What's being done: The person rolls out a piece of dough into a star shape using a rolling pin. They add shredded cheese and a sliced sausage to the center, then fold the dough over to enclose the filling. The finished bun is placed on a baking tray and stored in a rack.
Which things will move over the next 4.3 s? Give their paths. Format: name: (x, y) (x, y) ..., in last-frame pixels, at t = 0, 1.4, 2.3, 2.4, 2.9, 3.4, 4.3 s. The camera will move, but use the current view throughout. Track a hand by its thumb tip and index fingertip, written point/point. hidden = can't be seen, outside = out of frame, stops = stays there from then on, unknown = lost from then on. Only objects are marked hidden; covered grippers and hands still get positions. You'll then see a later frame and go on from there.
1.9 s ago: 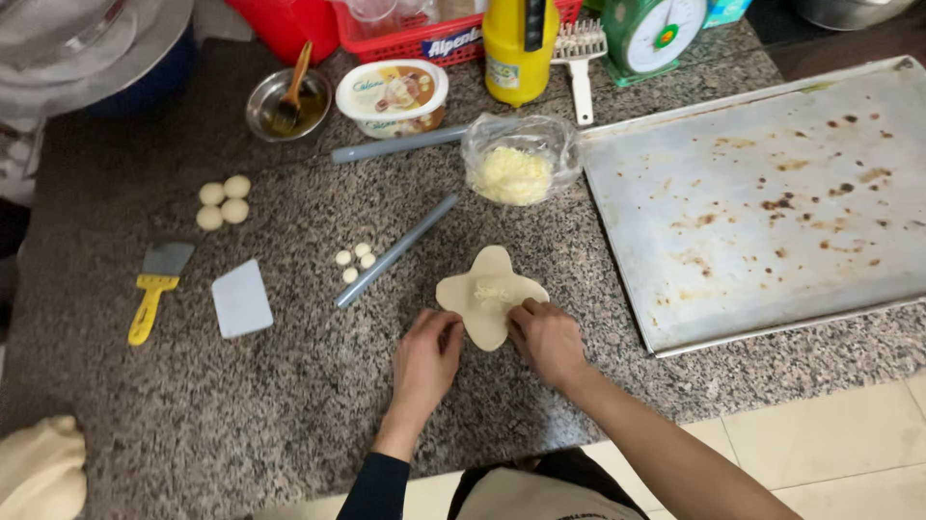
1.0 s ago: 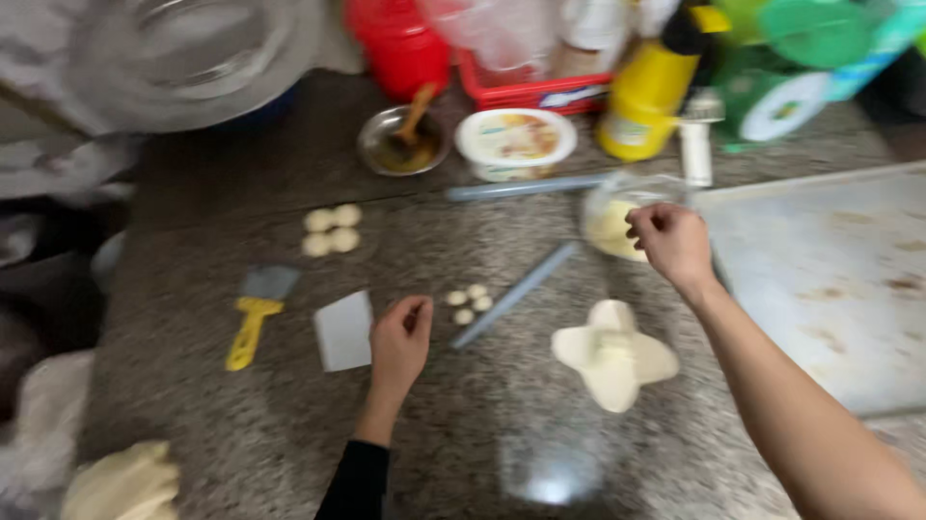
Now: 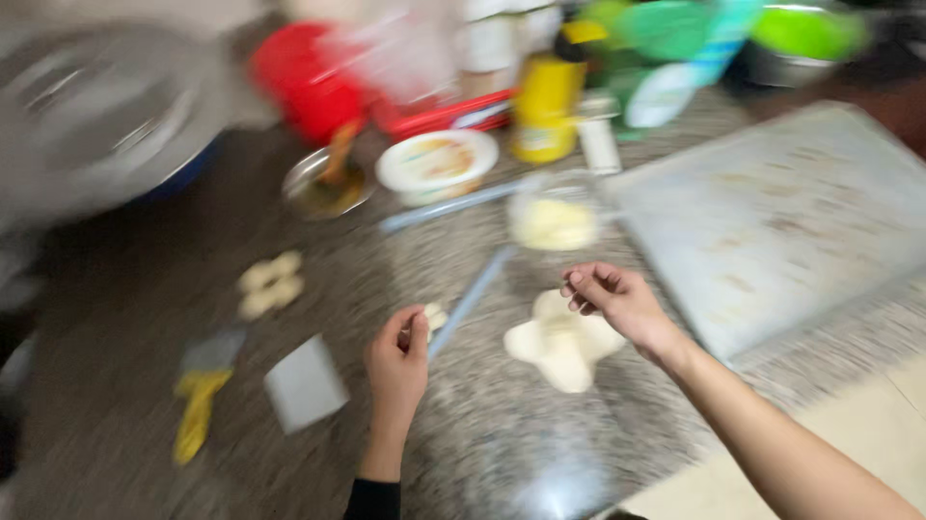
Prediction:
left hand: (422, 318)/(421, 311) outside outside outside outside outside outside
right hand: (576, 276)/(564, 279) outside outside outside outside outside outside

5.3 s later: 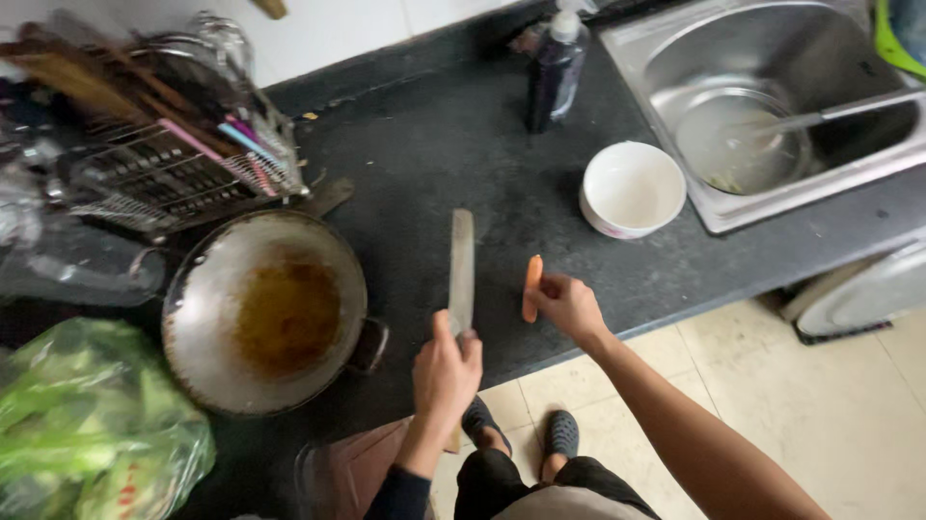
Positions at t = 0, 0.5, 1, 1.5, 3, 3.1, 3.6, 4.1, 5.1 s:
orange-pink sausage: (532, 287) (531, 278) (535, 270) (537, 270) (539, 277) (538, 277) (541, 279) (542, 277) (551, 314)
wooden-handled knife: (460, 300) (515, 279) (535, 268) (539, 268) (542, 274) (543, 273) (548, 268) (548, 268) (501, 278)
left hand: (470, 332)/(452, 318) (509, 322)/(500, 321) (522, 331)/(512, 303) (520, 331)/(511, 306) (523, 332)/(515, 313) (524, 328)/(516, 320) (526, 320)/(520, 302) (523, 318)/(519, 309) (480, 321)/(473, 293)
right hand: (528, 292)/(536, 284) (534, 281)/(535, 264) (533, 285)/(541, 258) (539, 284)/(546, 258) (537, 292)/(550, 264) (537, 292)/(549, 263) (542, 292)/(552, 265) (540, 295)/(553, 264) (557, 321)/(572, 289)

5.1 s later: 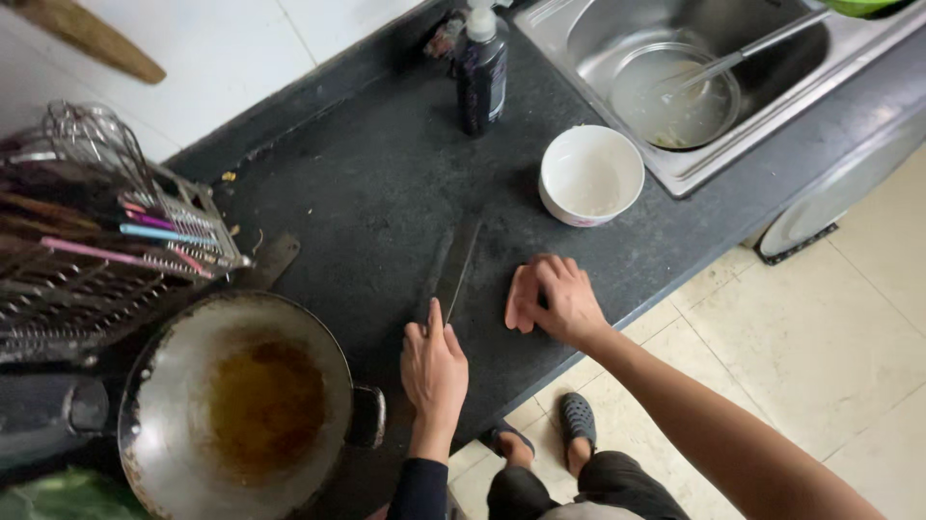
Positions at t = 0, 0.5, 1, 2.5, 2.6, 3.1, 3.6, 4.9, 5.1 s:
orange-pink sausage: (519, 299) (561, 319) outside hidden hidden hidden hidden hidden hidden
wooden-handled knife: (454, 286) (459, 362) hidden hidden hidden hidden hidden hidden hidden
left hand: (449, 335)/(433, 308) (580, 369)/(562, 323) outside unknown
right hand: (526, 307)/(531, 270) (592, 297)/(591, 270) outside unknown

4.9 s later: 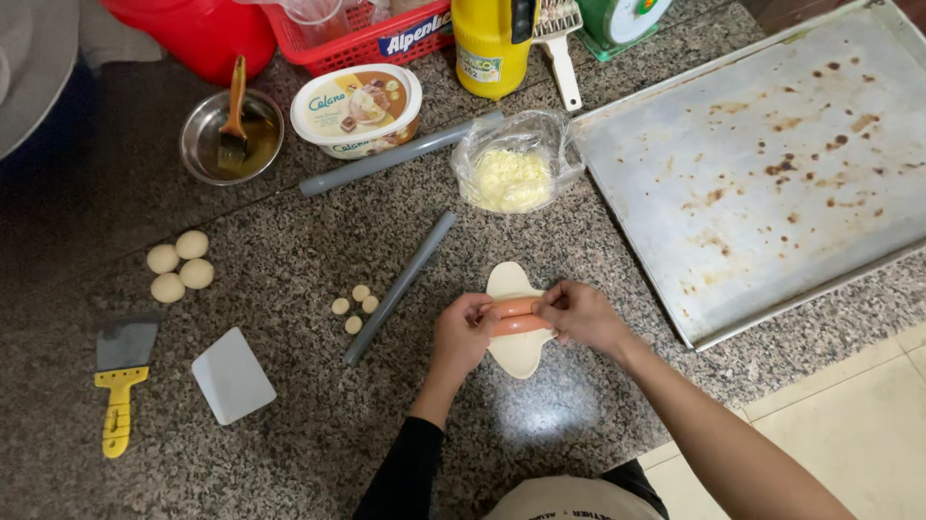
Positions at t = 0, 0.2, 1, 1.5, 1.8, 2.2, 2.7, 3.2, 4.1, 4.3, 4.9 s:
left hand: (499, 309)/(492, 297) (494, 316)/(473, 307) (508, 340)/(510, 301) (510, 350)/(508, 307) (503, 292)/(499, 282) (502, 275)/(500, 262) (500, 287)/(499, 285) (518, 357)/(511, 331) (526, 390)/(523, 369) (525, 387)/(523, 373) (526, 382)/(527, 374)
right hand: (533, 306)/(545, 307) (544, 309)/(564, 303) (526, 342)/(520, 300) (525, 348)/(521, 302) (515, 271)/(519, 243) (511, 272)/(514, 268) (534, 281)/(537, 277) (534, 353)/(537, 339) (548, 360)/(539, 342) (552, 364)/(541, 343) (552, 386)/(546, 382)

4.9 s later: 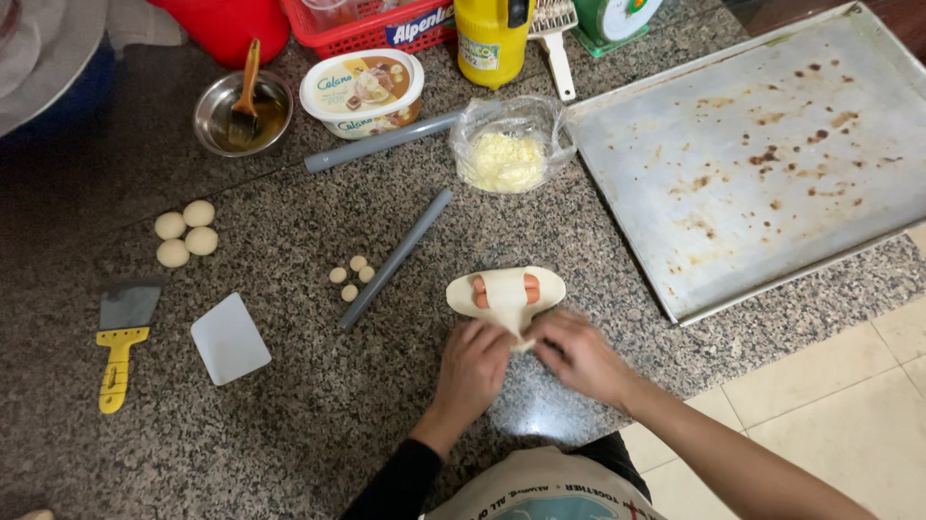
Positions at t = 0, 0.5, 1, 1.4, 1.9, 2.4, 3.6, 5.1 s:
star-shaped dough with cheese: (505, 296) (505, 291) (503, 281) (504, 280) (502, 285) (492, 304) (515, 308) (521, 308)
left hand: (510, 346)/(512, 339) (504, 348)/(509, 343) (485, 266)/(472, 240) (485, 269)/(470, 254) (501, 311)/(494, 272) (492, 328)/(477, 289) (464, 321)/(451, 316) (472, 334)/(470, 330)
right hand: (535, 350)/(529, 345) (542, 343)/(534, 336) (520, 256)/(522, 245) (519, 256)/(527, 241) (510, 307)/(505, 267) (509, 321)/(497, 279) (459, 305)/(454, 301) (472, 294)/(480, 291)

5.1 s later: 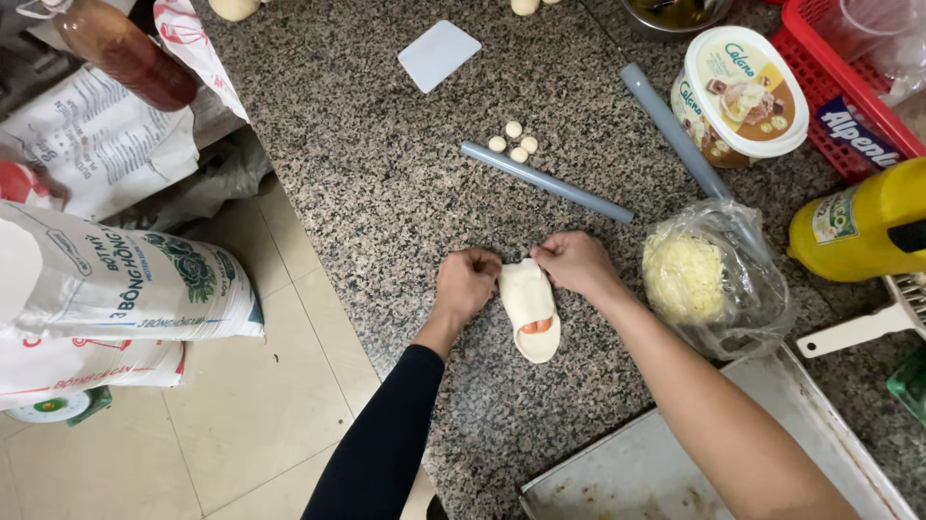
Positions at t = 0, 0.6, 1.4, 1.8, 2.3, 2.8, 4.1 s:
star-shaped dough with cheese: (530, 306) (529, 305) (530, 295) (528, 292) (528, 283) (530, 295) (528, 288)
left hand: (493, 264)/(497, 263) (504, 322)/(508, 312) (544, 352)/(547, 336) (532, 334)/(549, 312) (509, 337)/(551, 305) (513, 331)/(503, 325) (502, 270)/(511, 259)
right hand: (533, 254)/(539, 264) (583, 274)/(576, 258) (566, 348)/(567, 341) (567, 332)/(573, 323) (556, 306)/(558, 281) (568, 318)/(571, 330) (531, 326)/(571, 302)

